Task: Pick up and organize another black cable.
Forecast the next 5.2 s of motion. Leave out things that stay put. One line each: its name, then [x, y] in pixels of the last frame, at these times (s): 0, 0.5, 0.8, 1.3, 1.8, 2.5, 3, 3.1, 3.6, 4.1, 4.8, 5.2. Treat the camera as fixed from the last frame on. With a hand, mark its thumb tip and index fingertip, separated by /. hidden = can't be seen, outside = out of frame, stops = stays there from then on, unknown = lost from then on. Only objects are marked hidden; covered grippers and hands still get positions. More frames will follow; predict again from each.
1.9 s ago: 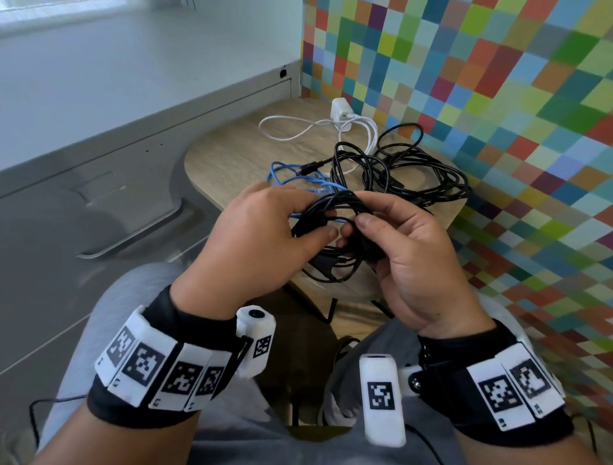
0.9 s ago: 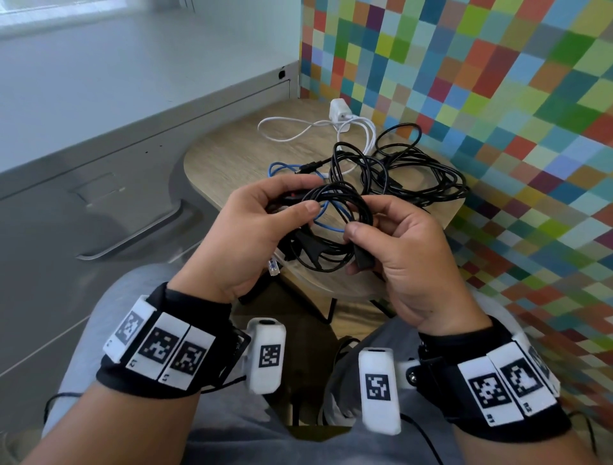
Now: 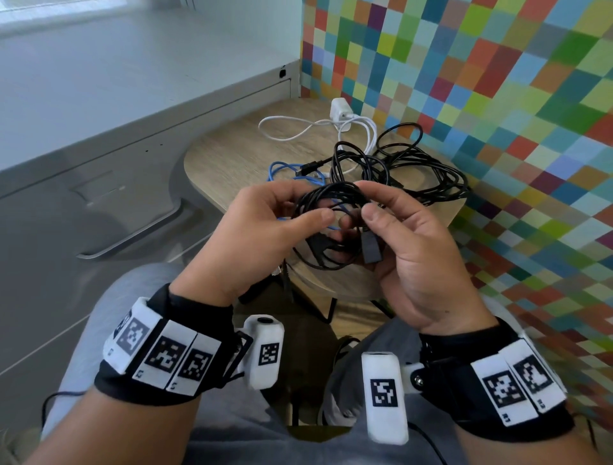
coiled black cable with inline control: [332, 224] [317, 211] [329, 228] [333, 226] [329, 233] [351, 236] [328, 231] [325, 229] [297, 188] [308, 193] [299, 189] [324, 188]
left hand: [332, 211]/[333, 204] [309, 188]/[312, 186] [328, 210]/[323, 215] [323, 193]/[330, 197] [325, 203]/[326, 214] [293, 160]/[277, 190] [314, 192]/[318, 203] [309, 185]/[311, 194] [263, 154]/[270, 167] [280, 161]/[289, 172] [277, 160]/[279, 167] [299, 168]/[302, 172]
right hand: [370, 210]/[357, 188] [347, 250]/[345, 186] [345, 230]/[352, 198] [354, 218]/[365, 193] [353, 220]/[351, 194] [368, 211]/[362, 190] [349, 212]/[349, 188] [350, 212]/[346, 187] [348, 217]/[361, 205] [348, 216]/[337, 216] [400, 192]/[408, 169] [343, 225]/[355, 220]

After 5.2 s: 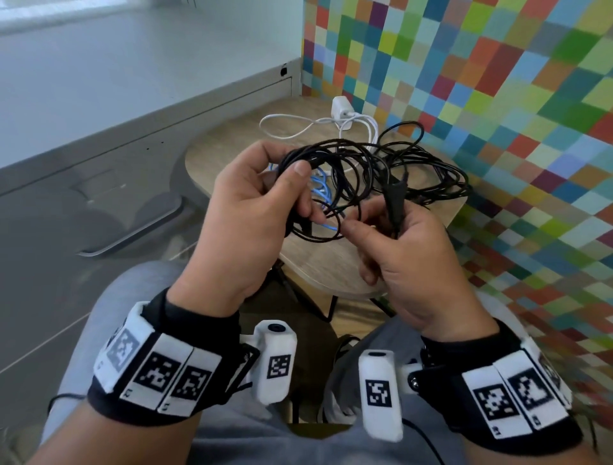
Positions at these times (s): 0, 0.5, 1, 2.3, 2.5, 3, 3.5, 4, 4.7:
coiled black cable with inline control: [326, 186] [334, 196] [334, 197] [336, 203] [324, 193] [290, 179] [300, 176] [347, 209] [304, 199]
left hand: [301, 166]/[304, 169] [315, 178]/[314, 176] [309, 177]/[309, 175] [311, 186]/[316, 189] [300, 177]/[304, 180] [262, 160]/[266, 164] [268, 156]/[274, 157] [330, 187]/[343, 186] [272, 150]/[287, 141]
right hand: [344, 223]/[356, 218] [343, 226]/[350, 206] [354, 219]/[358, 194] [380, 194]/[380, 178] [376, 204]/[412, 157] [411, 182]/[397, 196] [464, 178]/[444, 170] [344, 215]/[377, 158] [366, 201]/[363, 191]

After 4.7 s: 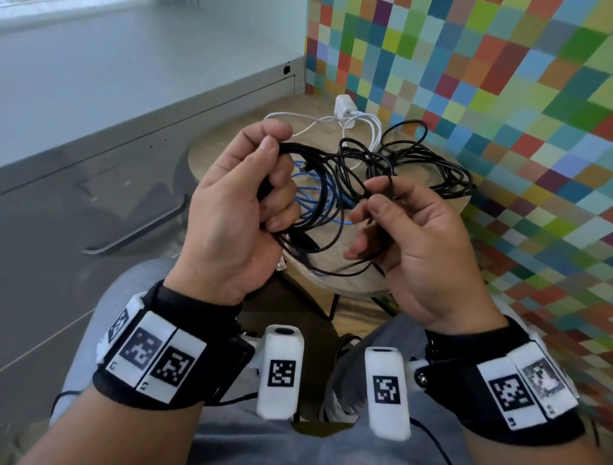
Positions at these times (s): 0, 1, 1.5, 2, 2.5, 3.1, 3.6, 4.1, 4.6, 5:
coiled black cable with inline control: [308, 197] [346, 206] [291, 179] [271, 180] [230, 158] [335, 191] [333, 236] [344, 245] [351, 231] [336, 232]
left hand: [276, 148]/[291, 138] [337, 188]/[352, 194] [254, 129]/[288, 144] [210, 121]/[268, 147] [195, 117]/[217, 119] [341, 195]/[353, 206] [341, 181]/[319, 246] [335, 184]/[340, 239] [336, 180]/[344, 221] [319, 171]/[329, 214]
right hand: [370, 199]/[367, 189] [365, 206]/[357, 202] [379, 202]/[373, 185] [355, 219]/[356, 186] [407, 194]/[400, 176] [326, 259]/[314, 251] [352, 235]/[338, 219] [375, 190]/[369, 179] [389, 191]/[352, 203] [373, 199]/[362, 237]

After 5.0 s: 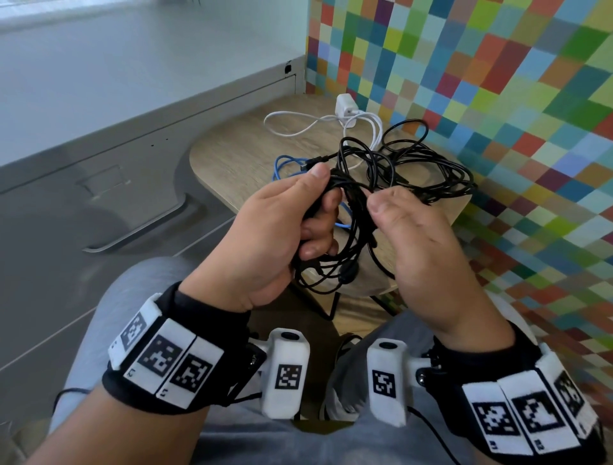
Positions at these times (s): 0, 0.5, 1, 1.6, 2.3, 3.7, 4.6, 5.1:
coiled black cable with inline control: [337, 230] [336, 233] [342, 225] [333, 228] [333, 216] [357, 213] [359, 201] [375, 203]
left hand: [321, 169]/[331, 212] [330, 179]/[335, 220] [335, 181]/[323, 231] [321, 174]/[323, 221] [309, 160]/[323, 204] [311, 186]/[334, 189] [338, 203]/[352, 194] [354, 197]/[336, 158]
right hand: [374, 197]/[363, 235] [352, 211]/[334, 216] [351, 215]/[342, 211] [339, 221]/[344, 211] [330, 233]/[340, 199] [369, 215]/[363, 186] [362, 213]/[365, 167] [374, 217]/[370, 175]

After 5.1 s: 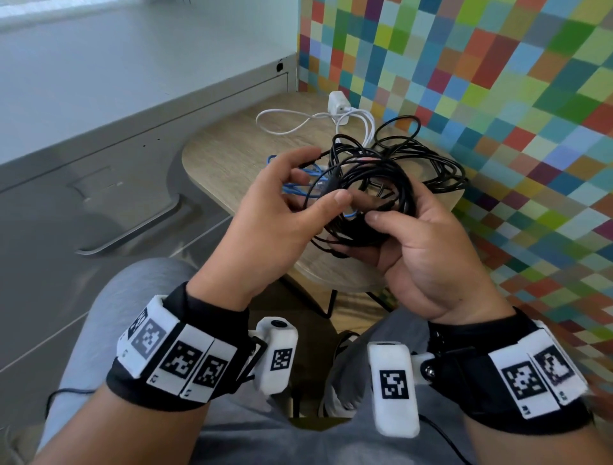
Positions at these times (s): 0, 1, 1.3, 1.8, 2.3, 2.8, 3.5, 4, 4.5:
coiled black cable with inline control: [366, 199] [401, 177] [401, 178] [379, 193] [361, 204] [356, 204] [303, 165] [271, 161] [300, 178]
left hand: [345, 193]/[326, 154] [308, 175]/[312, 174] [307, 231]/[348, 209] [353, 223]/[352, 210] [364, 231]/[347, 188] [349, 217]/[349, 189] [285, 161]/[294, 176] [224, 117]/[244, 141] [259, 137]/[292, 149]
right hand: [366, 213]/[360, 172] [394, 197]/[397, 155] [399, 196]/[402, 155] [371, 208]/[371, 160] [357, 215]/[350, 178] [355, 219]/[350, 183] [353, 226]/[338, 193] [365, 221]/[357, 204] [434, 171]/[425, 158]

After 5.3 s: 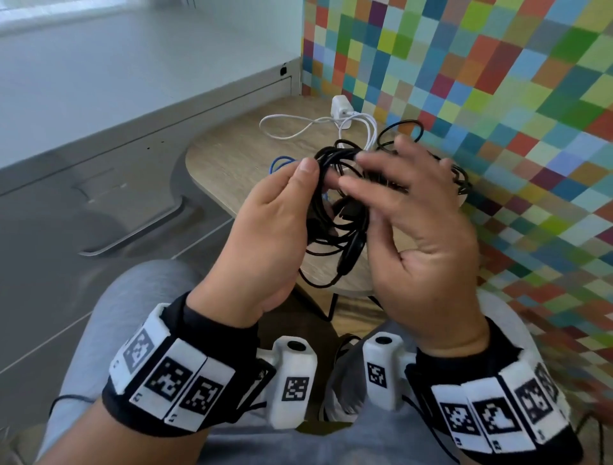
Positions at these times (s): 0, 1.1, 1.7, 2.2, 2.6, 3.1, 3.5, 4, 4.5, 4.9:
coiled black cable with inline control: [339, 211] [281, 157] [251, 153] [342, 190] [373, 219] [344, 209] [311, 190] [286, 172] [337, 201] [332, 204]
left hand: [308, 166]/[343, 181] [234, 132]/[255, 147] [210, 127]/[235, 133] [321, 161]/[338, 173] [354, 190]/[370, 194] [308, 165]/[327, 184] [279, 154]/[299, 170] [247, 144]/[268, 160] [305, 166]/[326, 183] [305, 163]/[327, 185]
right hand: [380, 208]/[351, 180] [450, 192]/[446, 180] [422, 187]/[437, 160] [348, 219]/[377, 214] [358, 218]/[361, 174] [354, 246]/[346, 216] [389, 209]/[396, 192] [407, 208]/[401, 191] [352, 221]/[359, 165] [371, 205]/[361, 180]

